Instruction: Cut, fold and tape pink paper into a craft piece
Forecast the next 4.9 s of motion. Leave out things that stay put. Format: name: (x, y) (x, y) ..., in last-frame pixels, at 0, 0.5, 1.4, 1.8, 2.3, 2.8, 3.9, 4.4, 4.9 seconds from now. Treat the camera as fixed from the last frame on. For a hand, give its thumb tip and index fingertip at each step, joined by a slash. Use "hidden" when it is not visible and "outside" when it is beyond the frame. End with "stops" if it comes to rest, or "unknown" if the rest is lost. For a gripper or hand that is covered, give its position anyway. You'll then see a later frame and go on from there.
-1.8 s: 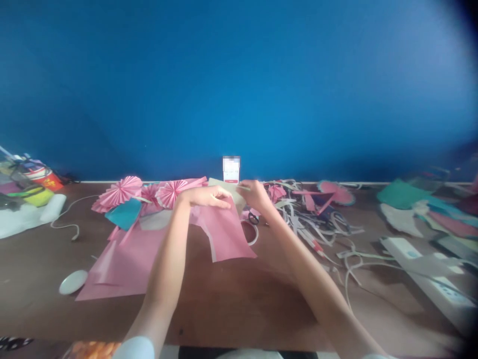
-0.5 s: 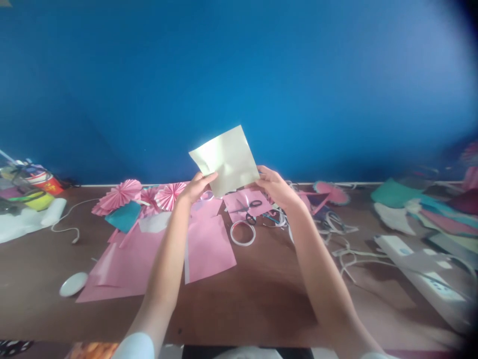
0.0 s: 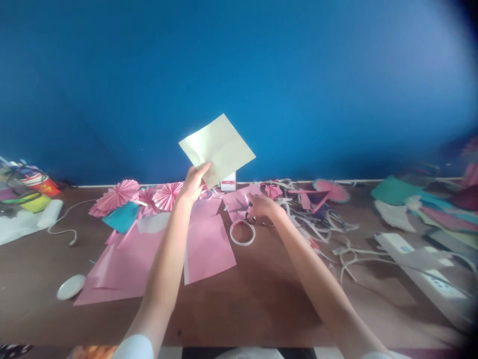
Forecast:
pale green paper sheet: (217, 151) (221, 150) (227, 169) (229, 176) (224, 157) (220, 156) (215, 151) stops
dark-handled scissors: (249, 210) (247, 210) (253, 195) (257, 189) (261, 181) (256, 179) (247, 174) stops
right hand: (252, 217)/(247, 197) (254, 214)/(246, 198) (257, 198)/(248, 191) (261, 197)/(258, 185) (256, 186)/(257, 183) (251, 183)/(252, 182) (247, 183)/(245, 180) stops

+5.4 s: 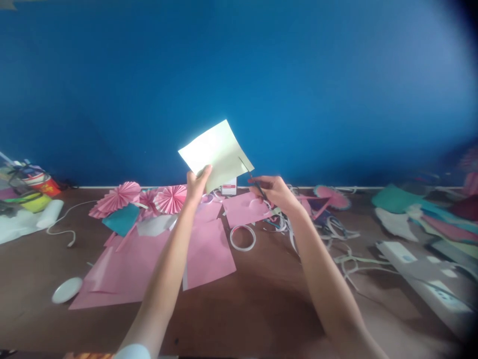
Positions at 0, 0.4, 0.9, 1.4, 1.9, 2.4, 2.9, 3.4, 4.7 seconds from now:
pale green paper sheet: (220, 158) (223, 160) (225, 163) (224, 161) (236, 168) (239, 169) (237, 171) (243, 180) hidden
dark-handled scissors: (254, 179) (253, 176) (255, 175) (255, 176) (262, 172) (264, 171) (261, 171) (267, 170) (277, 197)
right hand: (251, 188)/(249, 183) (251, 186)/(250, 185) (252, 186)/(251, 183) (252, 185)/(252, 181) (256, 182)/(256, 177) (259, 181)/(257, 176) (257, 182)/(257, 177) (261, 177)/(260, 174) (283, 205)/(279, 200)

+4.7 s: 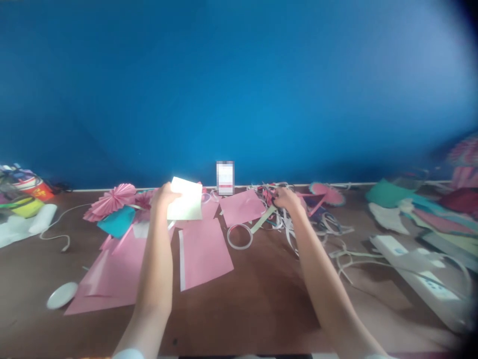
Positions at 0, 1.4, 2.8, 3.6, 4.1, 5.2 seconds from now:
dark-handled scissors: (272, 195) (259, 173) (277, 166) (270, 172) (269, 173) (275, 168)
pink paper sheet with taped edge: (205, 252) (208, 250) (247, 206) (237, 196) (235, 193) (240, 192)
pale green paper strip: (263, 218) (245, 201) (247, 165) (241, 171) stops
right hand: (277, 203)/(274, 198) (257, 188)/(257, 177) (267, 167)/(271, 162) (263, 173)/(266, 167) (262, 174)/(267, 167) (267, 172)/(273, 164)

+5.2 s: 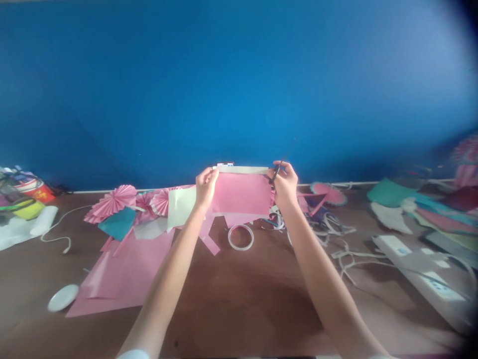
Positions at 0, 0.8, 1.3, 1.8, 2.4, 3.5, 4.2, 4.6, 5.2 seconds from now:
dark-handled scissors: (278, 169) (278, 167) (257, 204) (255, 211) (256, 218) stops
pink paper sheet with taped edge: (242, 193) (231, 186) (221, 186) (228, 192) (230, 194) (228, 196) (233, 202) (234, 206) (235, 207)
pale green paper strip: (243, 170) (229, 165) (220, 166) (230, 173) (232, 175) (233, 174) (235, 182) (237, 182) (239, 184)
left hand: (219, 170)/(218, 178) (205, 165)/(206, 170) (195, 163)/(195, 167) (206, 167)/(207, 171) (208, 168)/(210, 170) (210, 168)/(213, 171) (224, 174)/(227, 176) stops
right hand: (269, 173)/(275, 164) (269, 179)/(272, 173) (261, 212)/(257, 203) (262, 211)/(259, 208) (264, 182)/(260, 183) (248, 181)/(247, 174) (243, 192)/(242, 190) (248, 191)/(247, 195) (246, 198)/(251, 195)

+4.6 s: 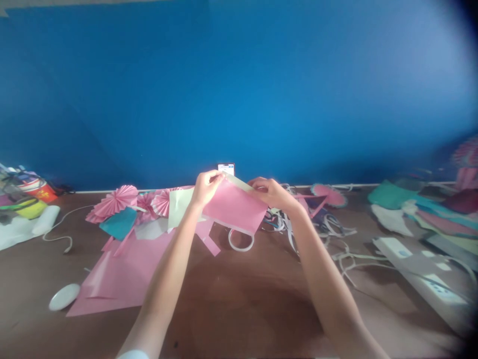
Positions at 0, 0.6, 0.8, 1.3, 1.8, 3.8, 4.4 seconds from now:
pink paper sheet with taped edge: (235, 206) (236, 207) (237, 206) (236, 205) (238, 208) (229, 199) (239, 204)
pale green paper strip: (238, 182) (240, 184) (240, 179) (240, 181) (257, 180) hidden hidden
left hand: (225, 175)/(227, 176) (226, 175)/(227, 176) (224, 174)/(226, 176) (226, 176)/(227, 176) (231, 185)/(228, 175) (215, 187)/(211, 180) (244, 183)/(245, 181)
right hand: (249, 192)/(248, 195) (246, 198)/(252, 196) (247, 192)/(253, 191) (247, 192)/(248, 190) (256, 178)/(258, 180) (252, 186)/(253, 175) (243, 185)/(248, 171)

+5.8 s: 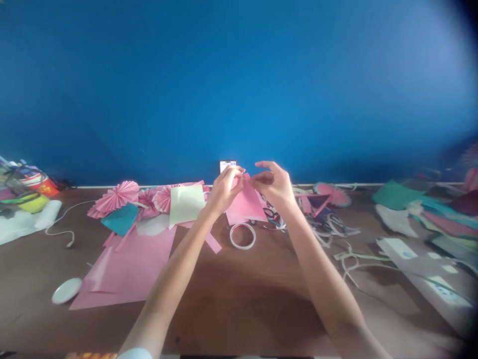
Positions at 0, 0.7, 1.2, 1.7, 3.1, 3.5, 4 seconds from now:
pink paper sheet with taped edge: (246, 201) (247, 199) (252, 201) (266, 214) (263, 163) (253, 159) (240, 162)
left hand: (243, 179)/(243, 181) (232, 178)/(227, 181) (243, 181)/(247, 182) (257, 188)/(256, 192) (251, 177)/(250, 180) (252, 179)/(252, 177) (253, 180)/(254, 175)
right hand: (250, 181)/(255, 166) (258, 179)/(262, 165) (260, 181)/(258, 167) (258, 180)/(246, 171) (259, 179)/(250, 165) (258, 179)/(249, 162) (257, 178)/(250, 157)

